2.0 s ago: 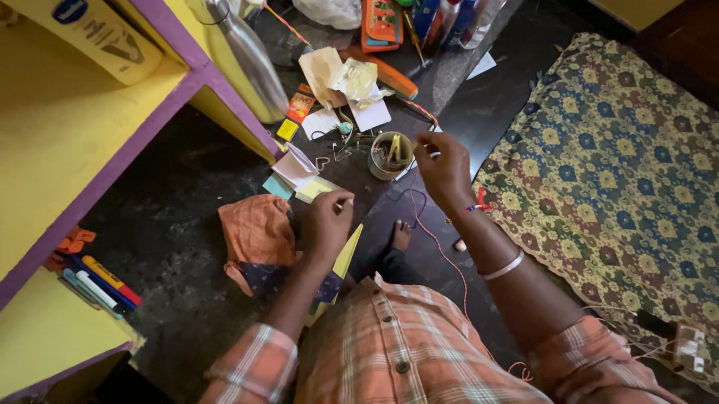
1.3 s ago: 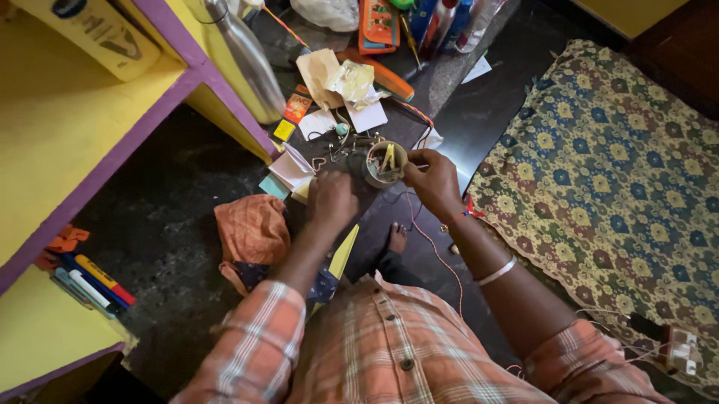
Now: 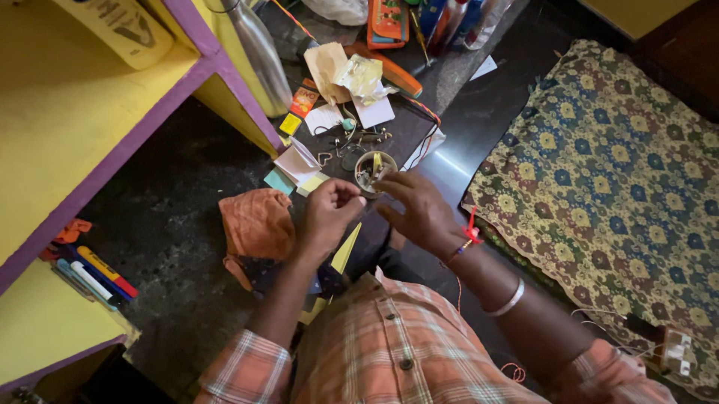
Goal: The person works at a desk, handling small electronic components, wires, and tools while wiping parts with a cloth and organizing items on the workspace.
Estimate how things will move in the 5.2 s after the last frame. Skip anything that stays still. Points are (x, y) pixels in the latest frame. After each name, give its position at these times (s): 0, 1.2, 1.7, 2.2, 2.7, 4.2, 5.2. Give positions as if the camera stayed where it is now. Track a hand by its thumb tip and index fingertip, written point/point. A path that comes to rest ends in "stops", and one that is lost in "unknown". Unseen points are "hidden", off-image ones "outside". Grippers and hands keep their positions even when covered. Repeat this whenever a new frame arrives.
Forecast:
teal charm on a black cord: (348, 125) (348, 125) (348, 125) (348, 125) (348, 125) (337, 131) (392, 147)
left hand: (361, 200)/(356, 195) (371, 185)/(370, 184) (342, 168)/(340, 161) (343, 154)/(337, 158) (364, 173)/(360, 174) (311, 136)/(313, 135) (366, 160)/(360, 157)
right hand: (380, 211)/(375, 184) (390, 191)/(389, 184) (389, 186)/(387, 178) (390, 184)/(385, 175) (393, 171)/(394, 159) (426, 179)/(425, 175) (395, 146)/(387, 140)

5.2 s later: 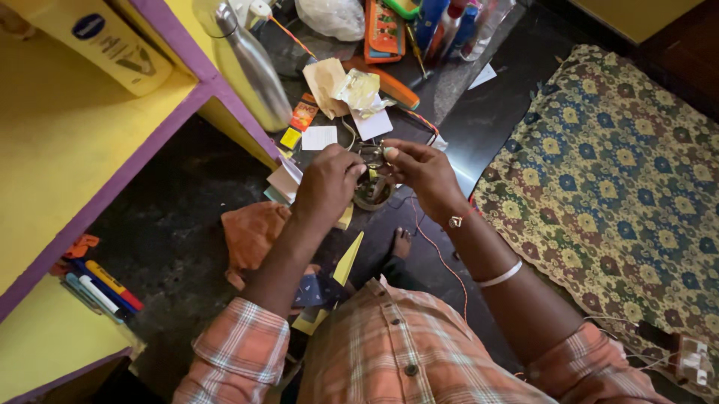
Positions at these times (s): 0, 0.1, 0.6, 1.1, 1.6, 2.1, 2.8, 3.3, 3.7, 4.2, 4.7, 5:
teal charm on a black cord: (390, 153) (390, 155) (393, 165) (389, 176) (384, 186) stops
heart-shaped trinket: (323, 169) (323, 169) (323, 169) (323, 169) (329, 167) (358, 179) hidden hidden hidden hidden hidden hidden
curved beige strip: (352, 132) (352, 132) (352, 132) (352, 132) (352, 132) (352, 132) (351, 133) (334, 128) (352, 142) (370, 172) (364, 203) (379, 254)
left hand: (364, 166)/(358, 163) (364, 170)/(359, 165) (352, 172)/(353, 165) (313, 161)/(313, 155) (315, 160)/(318, 164) (353, 181)/(353, 175) (344, 150)/(339, 147) (323, 148)/(321, 149) (338, 173)/(338, 168) (350, 201)/(347, 188) (347, 229)/(338, 212) (372, 280)/(363, 264)
right hand: (393, 152)/(386, 146) (393, 153)/(386, 148) (393, 169)/(395, 157) (381, 183)/(378, 176) (409, 177)/(410, 173) (408, 177)/(408, 174) (401, 187)/(401, 182) (426, 190)/(424, 184) (396, 161)/(388, 159) (375, 177)/(365, 173) (376, 199)/(365, 204) (387, 249)/(377, 259)

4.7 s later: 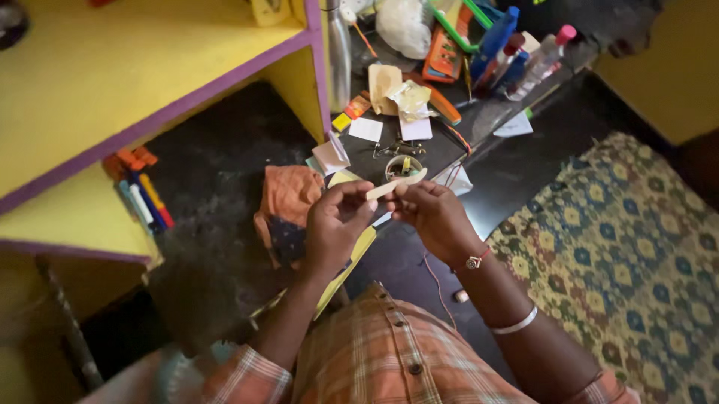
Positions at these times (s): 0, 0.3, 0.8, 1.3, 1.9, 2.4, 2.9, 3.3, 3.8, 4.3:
small round cup of odds and ends: (402, 172) (402, 172) (402, 172) (402, 172) (402, 172) (402, 172) (402, 172) (402, 172) (402, 172) (410, 221)
curved beige strip: (395, 185) (395, 234) (335, 360) outside outside hidden hidden hidden hidden hidden
left hand: (374, 205)/(370, 188) (382, 257)/(378, 240) (329, 384)/(322, 369) outside outside outside (372, 365)/(377, 356) (397, 313)/(397, 310) (394, 258)/(379, 233) (403, 242)/(387, 211)
right hand: (406, 188)/(394, 191) (403, 234)/(391, 240) (336, 378)/(328, 370) outside outside (346, 380)/(343, 377) (447, 335)/(440, 333) (472, 315)/(466, 320) (450, 257)/(441, 256) (434, 223)/(425, 219)

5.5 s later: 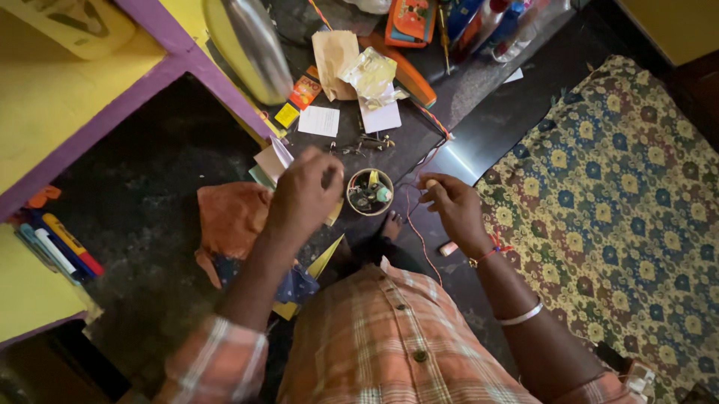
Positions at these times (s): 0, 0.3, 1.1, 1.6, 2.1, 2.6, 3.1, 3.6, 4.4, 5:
left hand: (338, 176)/(336, 172) (360, 198)/(352, 199) (319, 140)/(316, 143) (351, 175)/(349, 173) (330, 154)/(317, 152) (323, 151)/(316, 151) (363, 170)/(368, 166) (374, 189)/(375, 182) (388, 204)/(386, 196) (387, 197)/(384, 193)
right hand: (431, 182)/(421, 180) (431, 196)/(419, 185) (434, 201)/(422, 194) (430, 199)/(419, 193) (435, 202)/(423, 194) (435, 202)/(424, 195) (372, 202)/(382, 156) (378, 222)/(391, 172) (391, 217)/(393, 216) (388, 213)/(388, 202)

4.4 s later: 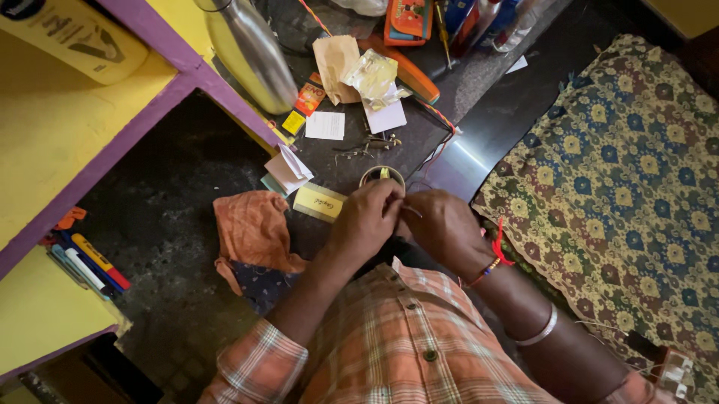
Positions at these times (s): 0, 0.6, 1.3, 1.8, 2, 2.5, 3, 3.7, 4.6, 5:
left hand: (400, 200)/(398, 193) (399, 194)/(396, 190) (332, 152)/(337, 146) (328, 153)/(331, 151) (331, 167)/(329, 159) (328, 160)/(325, 158) (326, 154)/(327, 148) (347, 163)/(339, 156) (355, 156)/(348, 152) (338, 153)/(339, 149)
right hand: (404, 213)/(407, 212) (401, 209)/(401, 198) (396, 195)/(394, 179) (426, 199)/(423, 189) (427, 197)/(424, 188) (415, 196)/(410, 187) (394, 174)/(391, 167) (353, 186)/(350, 160) (365, 166)/(362, 154) (389, 180)/(381, 170)

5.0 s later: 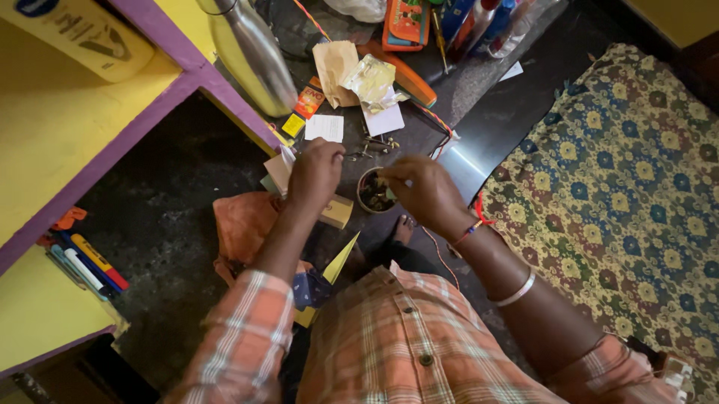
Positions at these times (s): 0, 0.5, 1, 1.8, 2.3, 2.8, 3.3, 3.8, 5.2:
small bunch of metal trinkets: (381, 146) (381, 146) (381, 146) (381, 146) (381, 146) (381, 146) (381, 146) (381, 146) (361, 154)
left hand: (340, 155)/(341, 151) (346, 158)/(342, 159) (338, 184)/(337, 183) (363, 175)/(359, 172) (343, 155)/(342, 148) (347, 150)/(344, 154) (340, 161)/(334, 154) (385, 172)/(384, 166) (351, 151)/(348, 150)
right hand: (391, 180)/(383, 170) (401, 174)/(395, 166) (415, 173)/(411, 164) (387, 173)/(385, 160) (399, 175)/(400, 170) (395, 184)/(395, 176) (413, 169)/(414, 166) (403, 173)/(399, 170) (394, 160)/(390, 150)

